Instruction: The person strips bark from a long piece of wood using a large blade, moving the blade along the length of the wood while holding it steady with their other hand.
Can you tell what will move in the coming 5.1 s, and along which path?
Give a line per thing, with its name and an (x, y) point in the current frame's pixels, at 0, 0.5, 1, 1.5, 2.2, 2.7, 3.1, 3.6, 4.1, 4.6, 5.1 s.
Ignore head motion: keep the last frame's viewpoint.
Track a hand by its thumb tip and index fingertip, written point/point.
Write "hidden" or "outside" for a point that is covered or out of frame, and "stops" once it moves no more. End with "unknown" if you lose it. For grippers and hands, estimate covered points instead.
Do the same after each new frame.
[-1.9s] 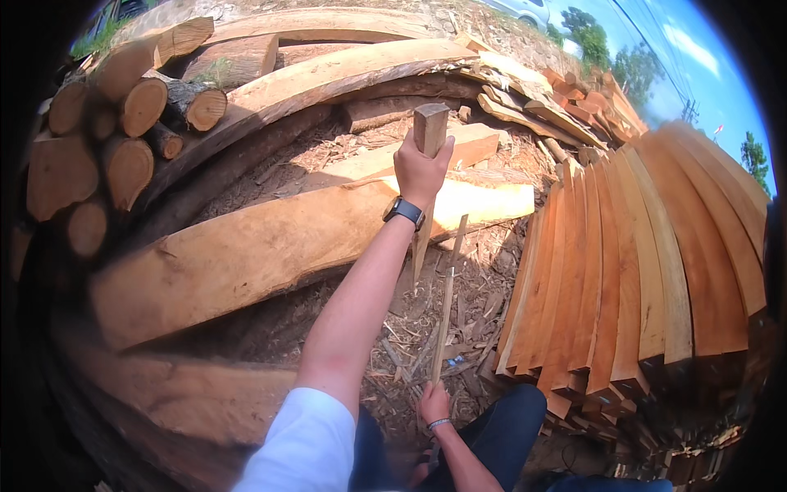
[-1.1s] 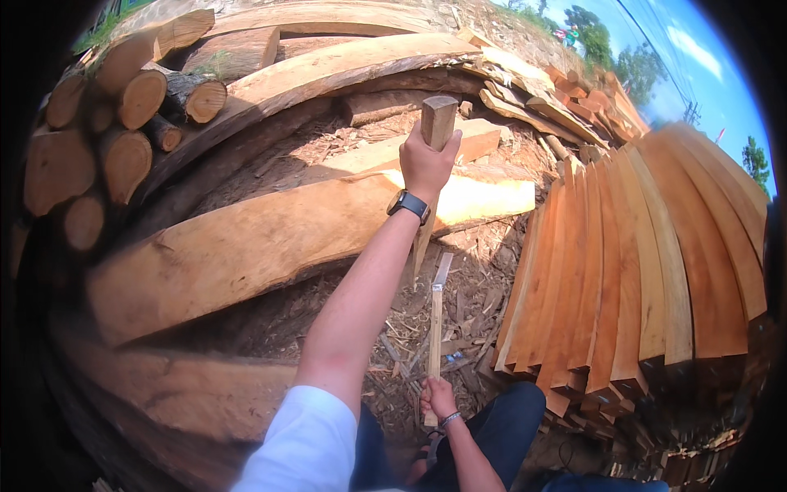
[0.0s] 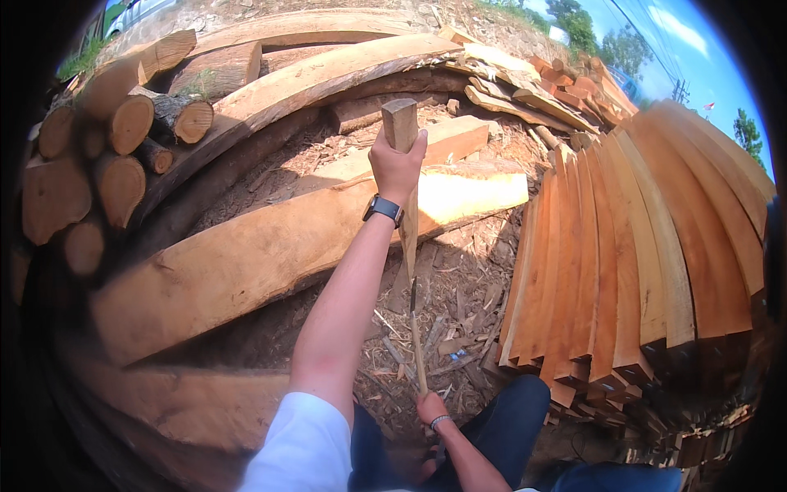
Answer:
long blade with wooden handle: (417, 342) (415, 342) (445, 331) (414, 338) (424, 327) (435, 311) (415, 333) (445, 313) (434, 312) (420, 350) (416, 339)
left hand: (423, 133)/(410, 132) (421, 133)/(409, 137) (431, 131)/(420, 137) (423, 131)/(411, 134) (420, 130)/(408, 132) (417, 131)/(406, 134) (414, 131)/(403, 133) (410, 131)/(399, 131) (407, 133)/(396, 132) (412, 132)/(403, 133) (405, 127)/(395, 131)
right hand: (419, 392)/(424, 401) (416, 395)/(419, 407) (441, 370)/(433, 377) (412, 388)/(412, 397) (415, 386)/(415, 397) (421, 384)/(425, 385) (412, 388)/(412, 397) (427, 370)/(421, 379) (421, 379)/(420, 386) (414, 393)/(418, 398) (407, 392)/(411, 395)

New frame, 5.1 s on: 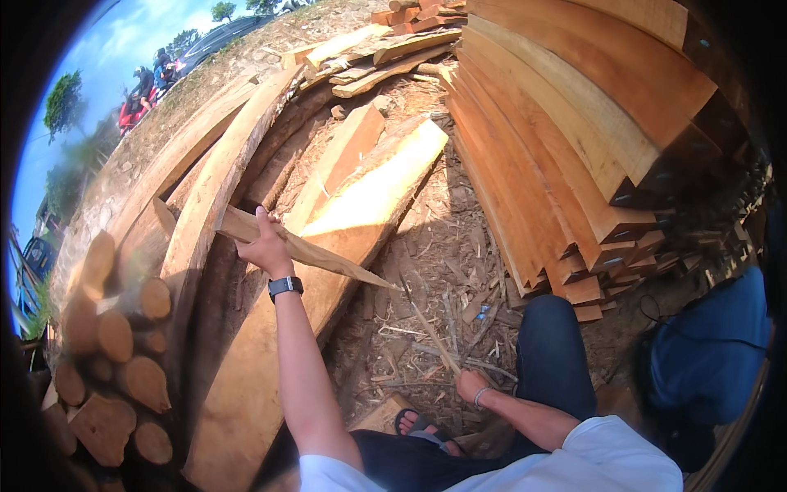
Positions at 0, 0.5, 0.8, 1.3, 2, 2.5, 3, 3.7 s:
long blade with wooden handle: (430, 332) (425, 311) (435, 319) (424, 317) (430, 334) (431, 321) (422, 300) (439, 329)
left hand: (259, 207)/(258, 215) (266, 204)/(261, 211) (261, 208)/(258, 215) (264, 208)/(260, 215) (262, 209)/(260, 216) (269, 203)/(266, 210) (265, 208)/(262, 214) (275, 197)/(269, 206)
right hand: (454, 380)/(462, 379) (454, 371)/(461, 369) (456, 371)/(462, 369) (456, 372)/(462, 374) (457, 380)/(463, 382) (448, 362)/(451, 372) (451, 363)/(458, 363) (456, 355)/(456, 367)

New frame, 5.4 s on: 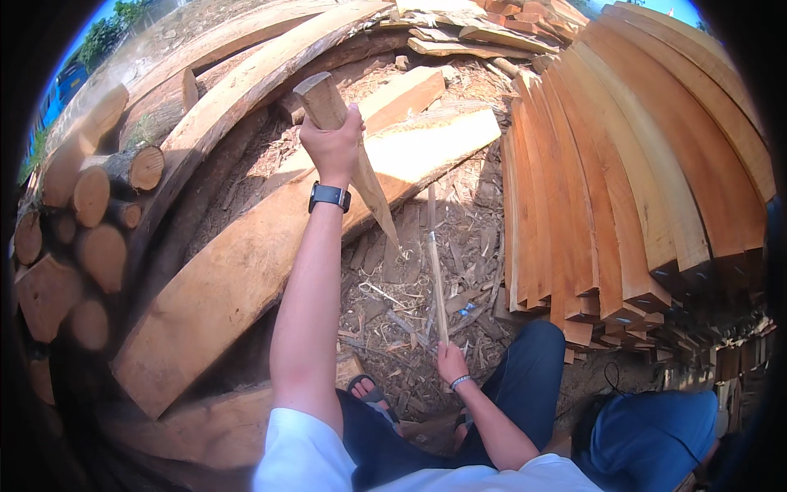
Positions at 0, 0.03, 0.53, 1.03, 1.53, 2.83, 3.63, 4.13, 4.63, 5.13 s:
pointed wooden stake: (363, 176) (362, 175) (372, 184) (360, 189) (358, 204) (365, 196) (341, 103) (360, 202) (335, 103) (360, 199)
long blade with wooden handle: (438, 283) (428, 293) (433, 321) (422, 312) stops
right hand: (438, 342)/(439, 352) (436, 346)/(440, 355) (444, 367)/(450, 376) (433, 361)/(441, 369) (430, 362)/(437, 371) (436, 358)/(444, 360) (436, 348)/(431, 362) (441, 351)/(447, 358) (438, 346)/(433, 355) (434, 356)/(443, 361)

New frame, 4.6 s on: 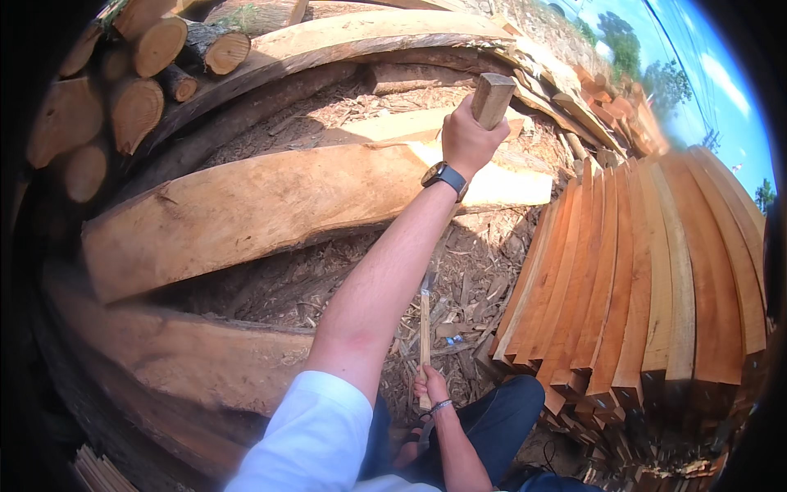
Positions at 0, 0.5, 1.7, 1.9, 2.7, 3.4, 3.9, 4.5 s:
pointed wooden stake: (489, 108) (460, 200) (498, 113) (491, 108) (459, 203) (458, 203) (463, 189) (469, 188)
long blade with wooden handle: (425, 327) (425, 327) (421, 328) (421, 325) (453, 302) (421, 326) stops
right hand: (427, 363)/(418, 369) (418, 370)/(422, 378) (410, 374)/(408, 382) (416, 368)/(412, 377) (427, 364)/(429, 371) (414, 374)/(420, 376) (425, 359)/(419, 367) (416, 379)/(424, 379)

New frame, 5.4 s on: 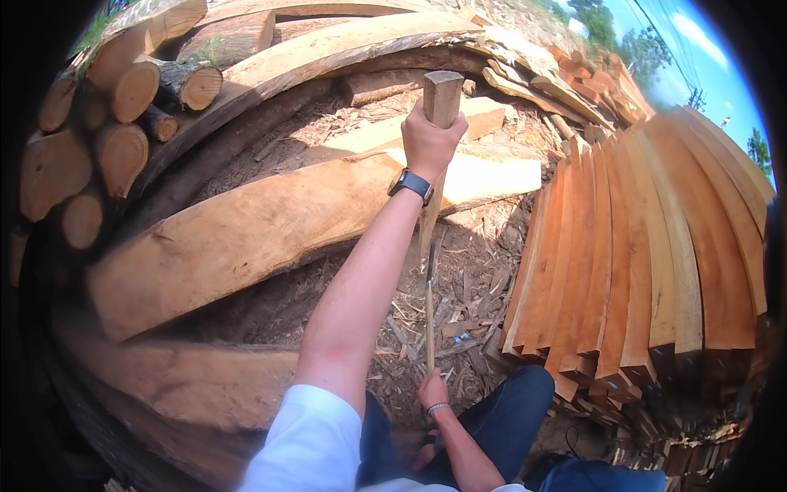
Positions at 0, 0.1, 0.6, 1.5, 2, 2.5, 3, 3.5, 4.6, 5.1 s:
pointed wooden stake: (437, 186) (438, 186) (461, 117) (433, 181) stops
left hand: (460, 116)/(448, 109) (461, 116)/(448, 109) (482, 114)/(462, 106) (451, 110)/(443, 111) (451, 110)/(441, 112) (449, 110)/(439, 111) (451, 110)/(442, 112) (444, 108)/(435, 110) (446, 108)/(437, 112) (450, 111)/(441, 110)
right hand: (425, 378)/(433, 375) (426, 377)/(434, 373) (417, 377)/(419, 381) (425, 375)/(432, 374) (420, 376)/(426, 374) (420, 374)/(427, 373) (425, 373)/(431, 370) (421, 375)/(428, 374) (424, 372)/(430, 376) (419, 368)/(415, 378)

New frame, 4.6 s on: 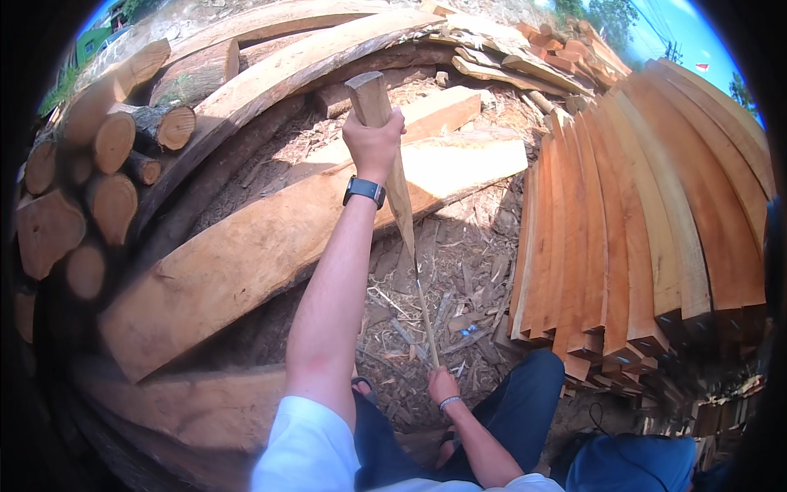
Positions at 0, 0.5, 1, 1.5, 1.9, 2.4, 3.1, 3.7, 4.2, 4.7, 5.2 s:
pointed wooden stake: (395, 181) (395, 182) (399, 185) (400, 183) (396, 184) (395, 184) (401, 184) (396, 185) (394, 184) (415, 183) (418, 184)
long blade with wooden handle: (425, 315) (420, 317) (439, 305) (426, 328) (447, 291) (449, 287) (431, 324) (451, 298) (422, 329) stops
left hand: (399, 109)/(392, 114) (404, 111)/(395, 112) (406, 112)/(397, 113) (408, 111)/(399, 112) (400, 111)/(393, 114) (399, 111)/(391, 114) (409, 110)/(400, 113) (396, 113)/(388, 117) (397, 111)/(387, 112) (432, 114)/(420, 113) (434, 114)/(424, 115)
right hand: (432, 370)/(439, 373) (427, 367)/(424, 377) (435, 362)/(440, 368) (433, 361)/(427, 370) (440, 355)/(440, 361) (437, 357)/(439, 365) (430, 373)/(435, 380) (437, 359)/(440, 366) (425, 375)/(428, 387) (431, 367)/(437, 375) (430, 370)/(431, 381)

